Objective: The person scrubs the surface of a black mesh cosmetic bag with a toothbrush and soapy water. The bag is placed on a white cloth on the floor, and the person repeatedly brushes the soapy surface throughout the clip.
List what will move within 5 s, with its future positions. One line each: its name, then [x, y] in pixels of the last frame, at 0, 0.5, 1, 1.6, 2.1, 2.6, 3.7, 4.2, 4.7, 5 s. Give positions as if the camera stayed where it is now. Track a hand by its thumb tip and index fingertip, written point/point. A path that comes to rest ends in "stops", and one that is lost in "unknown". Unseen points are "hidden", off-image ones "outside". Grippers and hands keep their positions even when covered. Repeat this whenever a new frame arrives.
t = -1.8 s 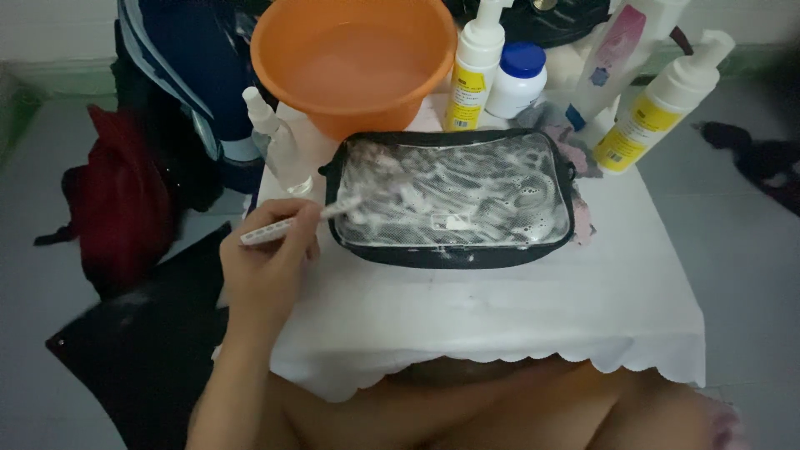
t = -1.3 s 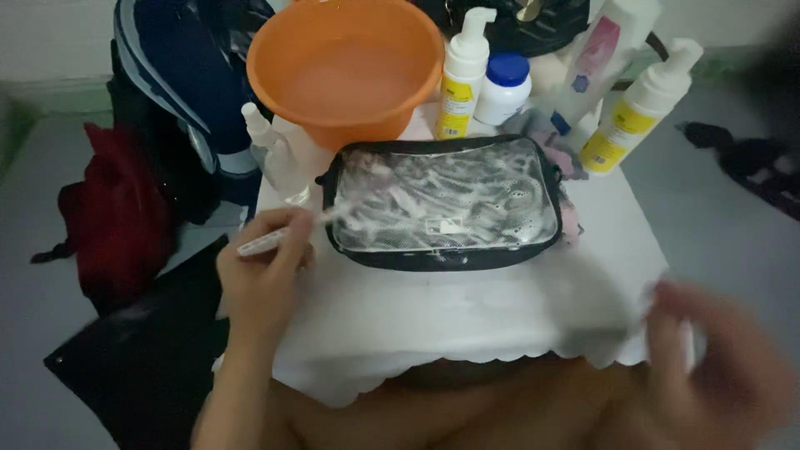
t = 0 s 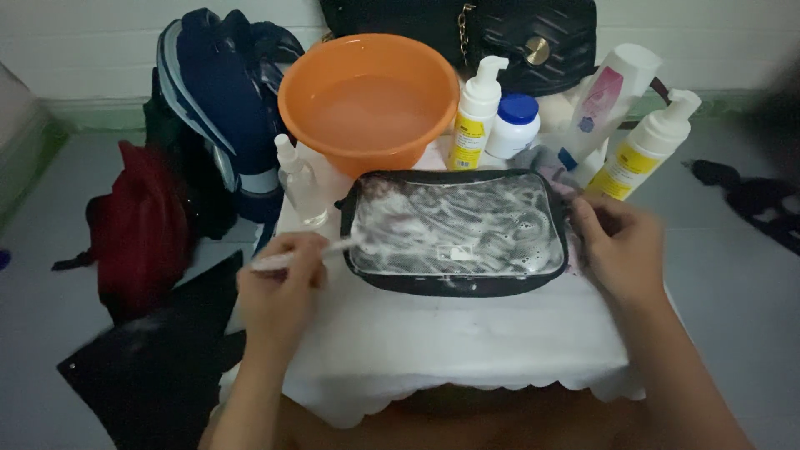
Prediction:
white and lilac toothbrush: [332, 247] [312, 227] [317, 248] [306, 240] [333, 253] [362, 257] [398, 247] [430, 257] [437, 233] [443, 225]
left hand: [317, 237]/[328, 252] [306, 232]/[316, 245] [286, 229]/[300, 258] [285, 232]/[307, 251] [308, 239]/[319, 256] [346, 243]/[344, 267] [410, 253]/[410, 255] [425, 247]/[426, 251] [451, 239]/[446, 245] [454, 226]/[448, 229]

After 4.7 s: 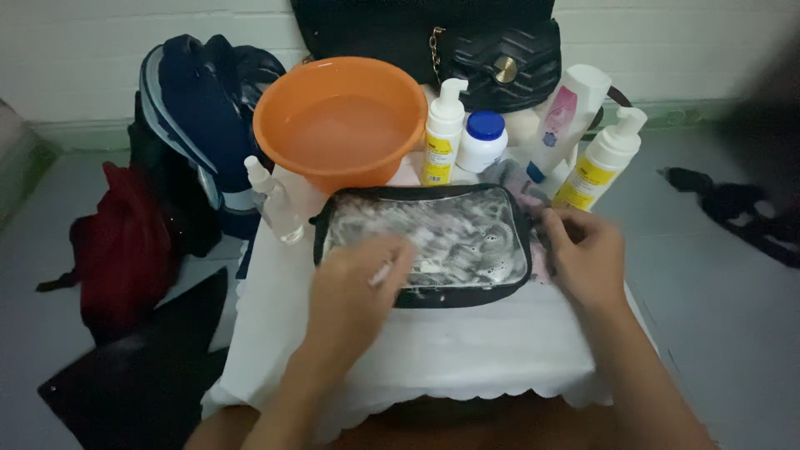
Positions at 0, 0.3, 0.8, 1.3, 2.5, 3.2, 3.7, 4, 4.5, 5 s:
white and lilac toothbrush: [406, 250] [412, 242] [445, 236] [453, 223] [459, 266] [385, 336] [332, 342] [277, 331] [336, 345] [438, 347]
left hand: [419, 256]/[415, 261] [422, 243]/[418, 246] [446, 232]/[446, 237] [459, 220]/[462, 220] [458, 276]/[463, 270] [360, 367]/[369, 355] [293, 379]/[301, 349] [280, 343]/[281, 339] [318, 365]/[319, 358] [418, 366]/[419, 353]
right hand: [550, 213]/[541, 217] [550, 212]/[540, 216] [549, 213]/[541, 217] [544, 215]/[538, 216] [533, 222]/[526, 224] stops

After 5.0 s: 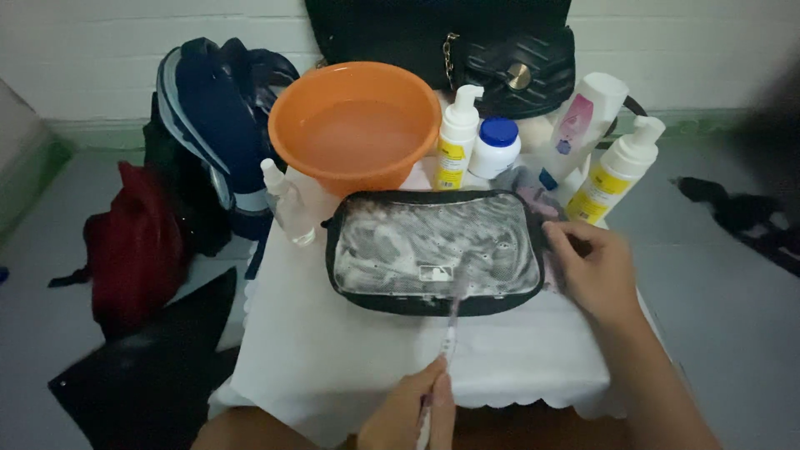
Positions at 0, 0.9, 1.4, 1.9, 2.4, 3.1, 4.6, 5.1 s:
white and lilac toothbrush: [446, 352] [474, 318] [471, 309] [336, 307] [301, 266] [292, 254] [285, 250] [296, 248]
left hand: [427, 371]/[428, 358] [461, 327]/[472, 329] [474, 330]/[471, 324] [342, 322]/[343, 321] [289, 262]/[308, 266] [264, 238]/[295, 255] [261, 240]/[291, 254] [280, 242]/[299, 251]

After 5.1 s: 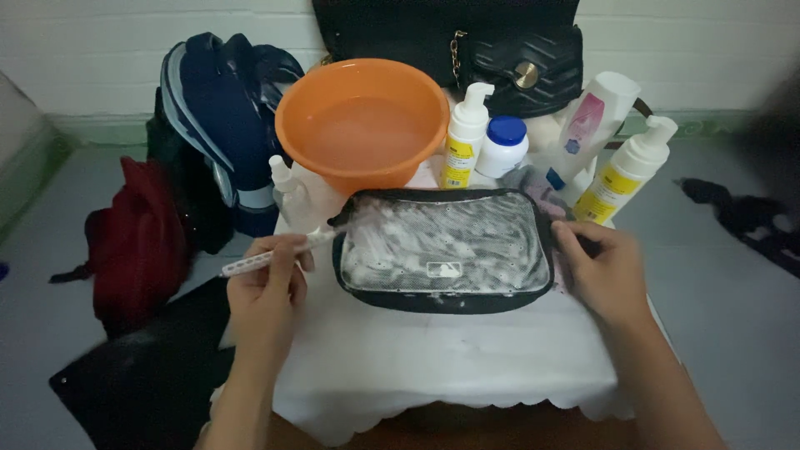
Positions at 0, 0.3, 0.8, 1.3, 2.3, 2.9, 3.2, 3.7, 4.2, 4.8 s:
white and lilac toothbrush: [304, 245] [318, 261] [305, 260] [317, 270] [349, 277] [335, 270] [322, 264] [344, 279] [337, 275] [322, 260]
left hand: [288, 238]/[307, 247] [295, 246]/[314, 258] [280, 238]/[308, 254] [294, 244]/[316, 261] [323, 262]/[339, 274] [317, 257]/[333, 272] [311, 255]/[324, 270] [328, 266]/[335, 287] [315, 256]/[335, 281] [301, 247]/[322, 262]

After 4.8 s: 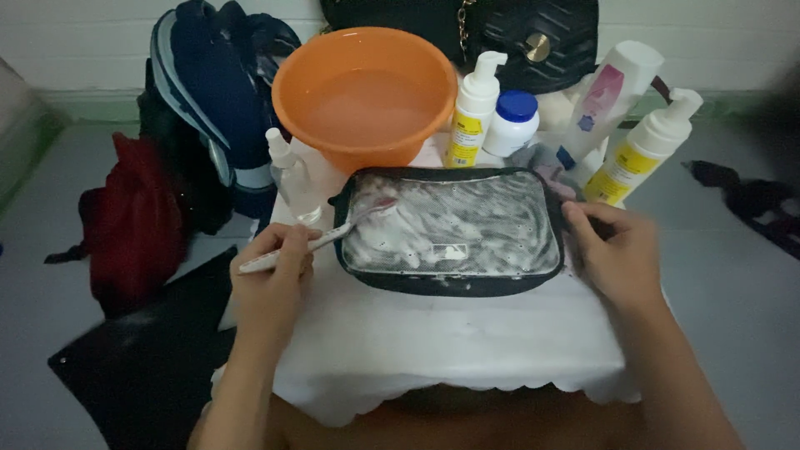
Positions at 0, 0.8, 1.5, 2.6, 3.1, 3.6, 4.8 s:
white and lilac toothbrush: [322, 240] [347, 267] [345, 298] [391, 300] [435, 308] [488, 307] [513, 318]
left hand: [300, 226]/[323, 242] [316, 248]/[332, 268] [304, 281]/[322, 313] [387, 310]/[401, 339] [429, 311]/[438, 351] [475, 318]/[474, 338] [506, 322]/[499, 351]

